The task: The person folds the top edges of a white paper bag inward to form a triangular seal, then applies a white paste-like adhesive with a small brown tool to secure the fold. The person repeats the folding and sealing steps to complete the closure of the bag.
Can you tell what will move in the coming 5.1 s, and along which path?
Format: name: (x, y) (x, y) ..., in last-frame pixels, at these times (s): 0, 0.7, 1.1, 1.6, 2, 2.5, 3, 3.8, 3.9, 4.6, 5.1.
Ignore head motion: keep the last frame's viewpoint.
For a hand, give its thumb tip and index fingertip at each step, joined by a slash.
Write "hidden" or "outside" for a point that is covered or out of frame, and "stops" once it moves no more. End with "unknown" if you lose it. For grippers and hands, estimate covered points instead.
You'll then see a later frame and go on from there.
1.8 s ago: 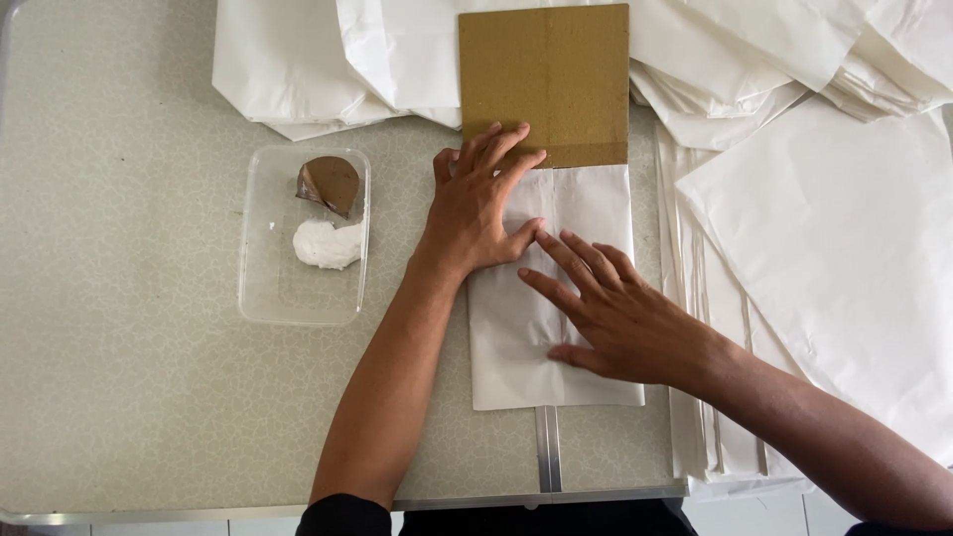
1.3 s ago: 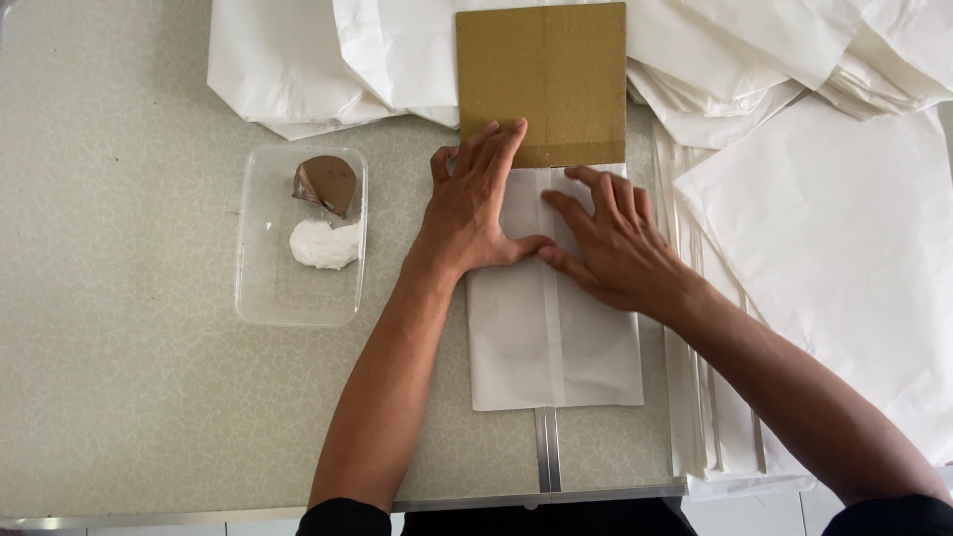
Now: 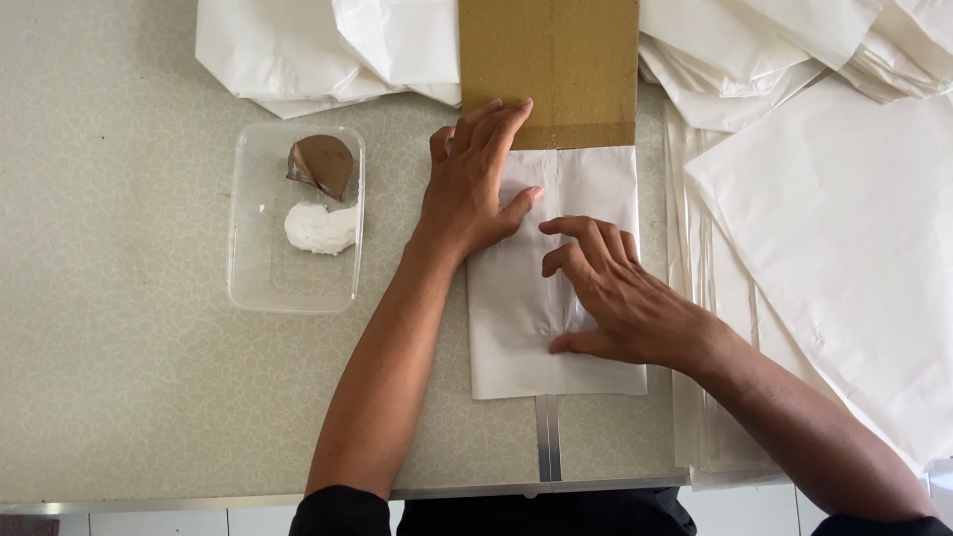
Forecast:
white paper bag with brown cardboard insert: (552, 205) (552, 205) (552, 205) (552, 205) (552, 205) (552, 205) (548, 204) (607, 198) (622, 203) (644, 200) (663, 224)
left hand: (536, 194)/(530, 107) (540, 191)/(529, 107) (539, 195)/(529, 107) (536, 195)/(528, 110) (537, 193)/(527, 108) (543, 195)/(535, 113) (498, 130)/(477, 81) (472, 108)/(486, 75) (483, 113)/(499, 82) (509, 149)/(531, 107) (508, 132)/(519, 87)
right hand: (544, 359)/(553, 279) (555, 328)/(571, 226) (556, 370)/(556, 243) (558, 415)/(538, 288) (563, 413)/(536, 281) (550, 298)/(549, 187) (611, 121)/(653, 72) (727, 53)/(717, 49) (750, 44)/(742, 44) (765, 44)/(750, 42) (770, 63)/(766, 71)

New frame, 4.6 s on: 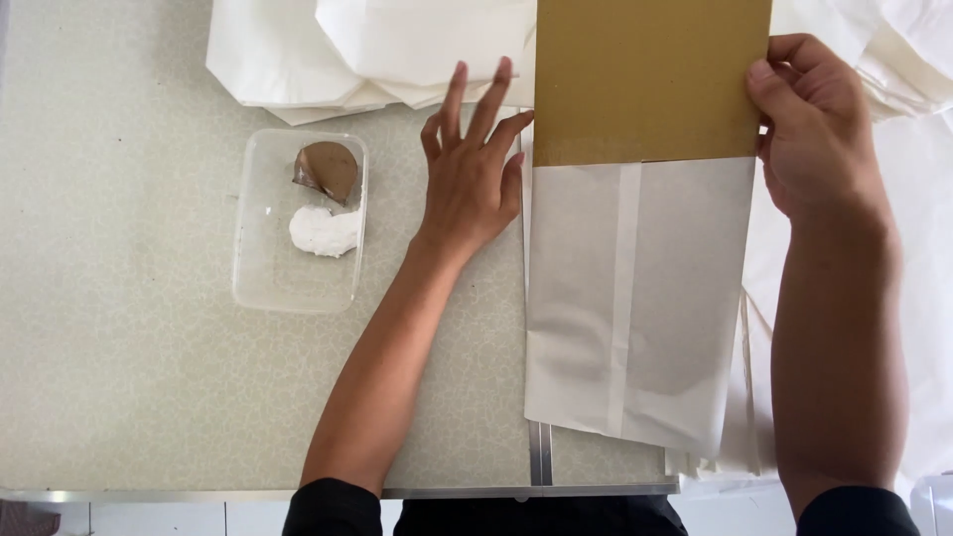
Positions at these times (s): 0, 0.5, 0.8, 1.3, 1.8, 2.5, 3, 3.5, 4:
white paper bag with brown cardboard insert: (640, 211) (658, 235) (692, 250) (617, 398) (570, 287) (584, 243) (574, 262) stops
left hand: (510, 159)/(532, 119) (510, 143)/(522, 99) (520, 132)/(530, 118) (493, 144)/(542, 170) (522, 245)/(535, 217) (490, 148)/(462, 186) (486, 149)/(465, 181) (524, 172)/(493, 134) (529, 179)/(493, 126)
right hand: (759, 65)/(744, 62) (764, 82)/(760, 90) (815, 63)/(806, 82) (381, 285)/(441, 296) (454, 453)/(457, 414) (659, 90)/(655, 50) (641, 103)/(642, 61) (611, 95)/(627, 70) (569, 91)/(590, 72)

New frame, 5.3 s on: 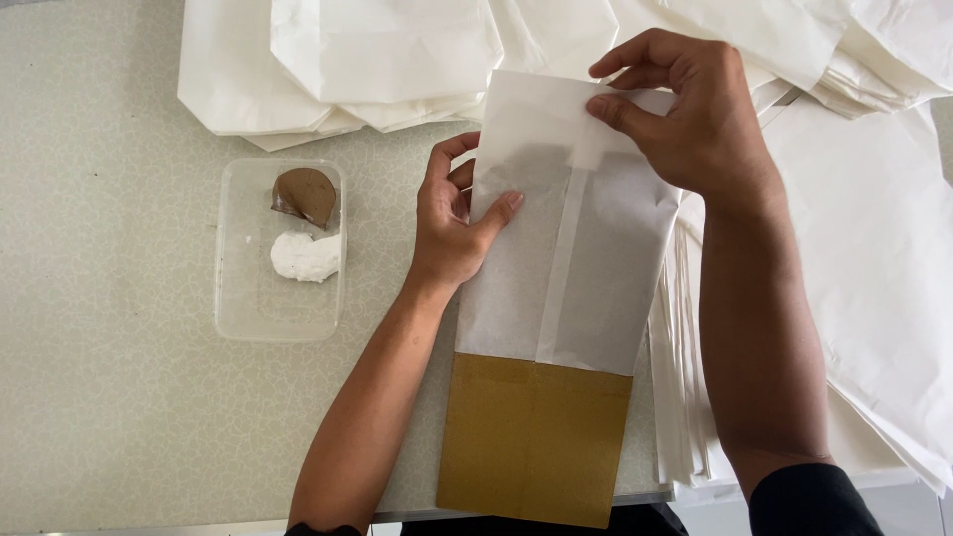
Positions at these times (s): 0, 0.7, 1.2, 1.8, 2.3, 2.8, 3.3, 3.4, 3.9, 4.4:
small brown glue spreader: (305, 197) (305, 197) (305, 197) (305, 197) (287, 184) (260, 244) (534, 27) outside (605, 53) (624, 42)
left hand: (521, 196)/(485, 140) (519, 194)/(484, 143) (520, 197)/(488, 148) (512, 196)/(491, 145) (519, 197)/(487, 136) (525, 194)/(483, 131) (513, 199)/(495, 130) (513, 200)/(503, 131) stops
right hand: (590, 102)/(597, 80) (580, 118)/(603, 107) (587, 87)/(598, 78) (320, 206)/(322, 173) (322, 161)/(302, 155) (288, 245)/(284, 233) (558, 40)/(577, 28) (645, 4)/(661, 0) (625, 63)/(641, 72) (639, 55)/(655, 51)

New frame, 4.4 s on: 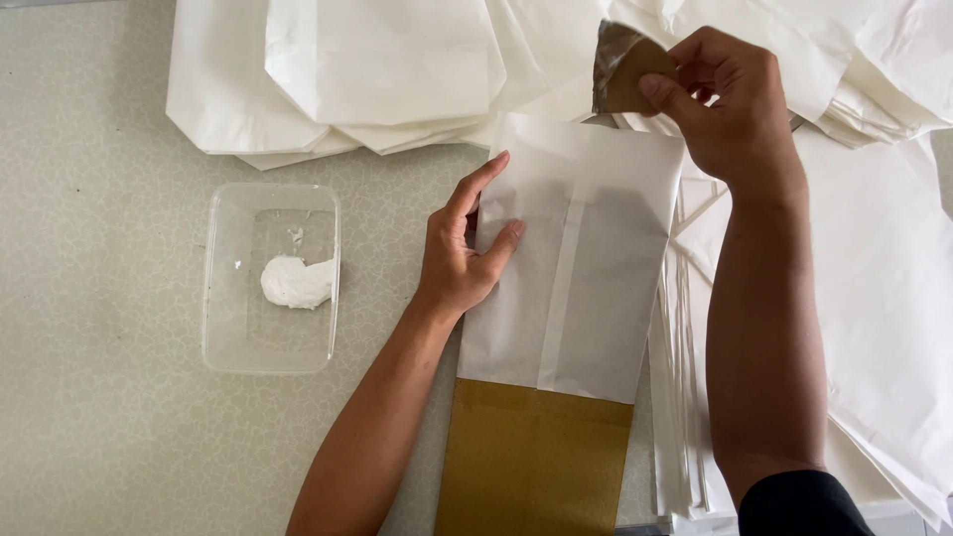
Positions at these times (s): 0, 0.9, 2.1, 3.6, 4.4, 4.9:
small brown glue spreader: (630, 70) (603, 95) (271, 226) (302, 225) stops
left hand: (518, 226)/(504, 160) (519, 226)/(505, 161) (535, 223)/(526, 165) (516, 229)/(507, 163) (518, 227)/(504, 157) (520, 228)/(489, 145)
right hand: (645, 83)/(662, 80) (625, 95)/(631, 97) (284, 203)/(279, 204) (590, 145)/(587, 110) (581, 161)/(585, 156) (591, 182)/(606, 173)

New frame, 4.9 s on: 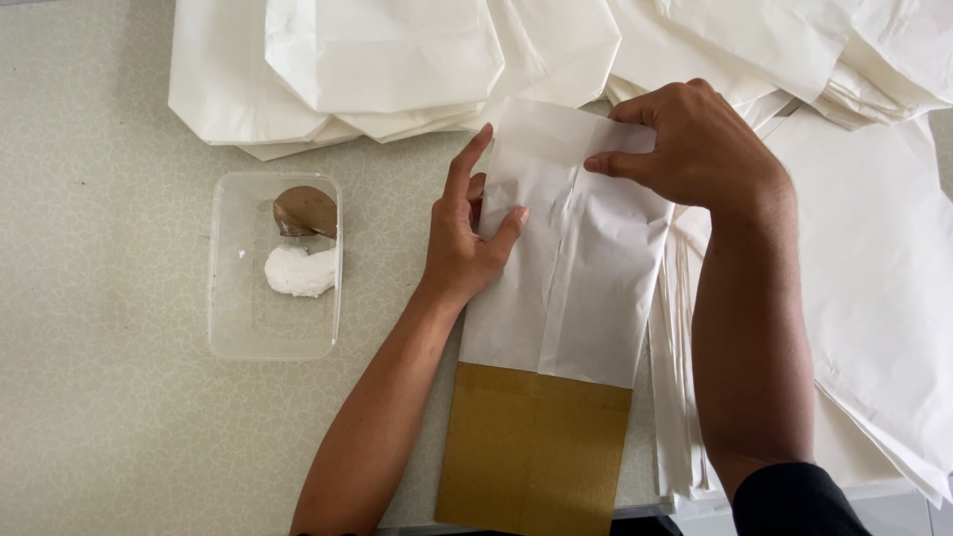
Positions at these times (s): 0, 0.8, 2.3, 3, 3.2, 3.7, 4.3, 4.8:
white paper bag with brown cardboard insert: (557, 298) (551, 299) (540, 310) (553, 315) (551, 314) (538, 322) (539, 337) (538, 333)
left hand: (521, 211)/(489, 129) (494, 195)/(479, 167) (507, 208)/(507, 200) (520, 232)/(516, 227) (538, 267)/(524, 244) (539, 263)/(531, 235) (544, 280)/(533, 253) (546, 282)/(535, 256)
right hand: (591, 165)/(606, 156) (571, 180)/(565, 155) (617, 218)/(618, 183) (594, 208)/(570, 207) (572, 241)/(565, 237) (568, 260)/(565, 255) (550, 157)/(547, 150) (564, 125)/(557, 126)

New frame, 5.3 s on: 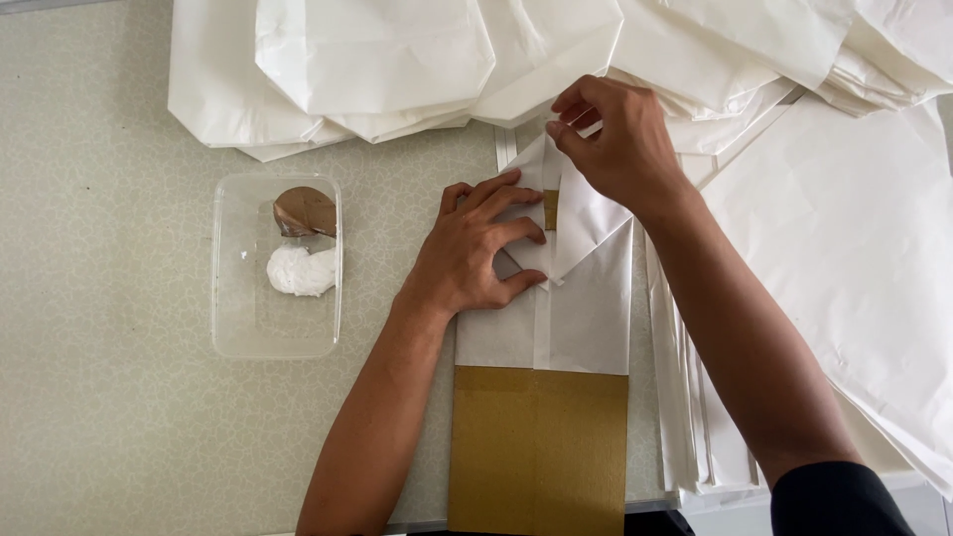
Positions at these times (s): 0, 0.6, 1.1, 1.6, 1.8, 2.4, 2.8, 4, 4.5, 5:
left hand: (544, 280)/(536, 246) (533, 275)/(535, 236) (549, 243)/(540, 227) (553, 214)/(552, 203) (554, 225)/(563, 185) (557, 217)/(559, 209) (571, 223)/(565, 217) (557, 258)/(512, 187) (526, 252)/(520, 239) (549, 293)/(542, 199)
right hand: (552, 126)/(559, 119) (565, 278)/(570, 275) (584, 242)/(584, 230) (564, 208)/(569, 192) (578, 219)/(586, 207) (566, 221)/(579, 217) (563, 213)/(581, 206) (603, 243)/(628, 189) (579, 242)/(576, 233) (561, 285)/(577, 223)

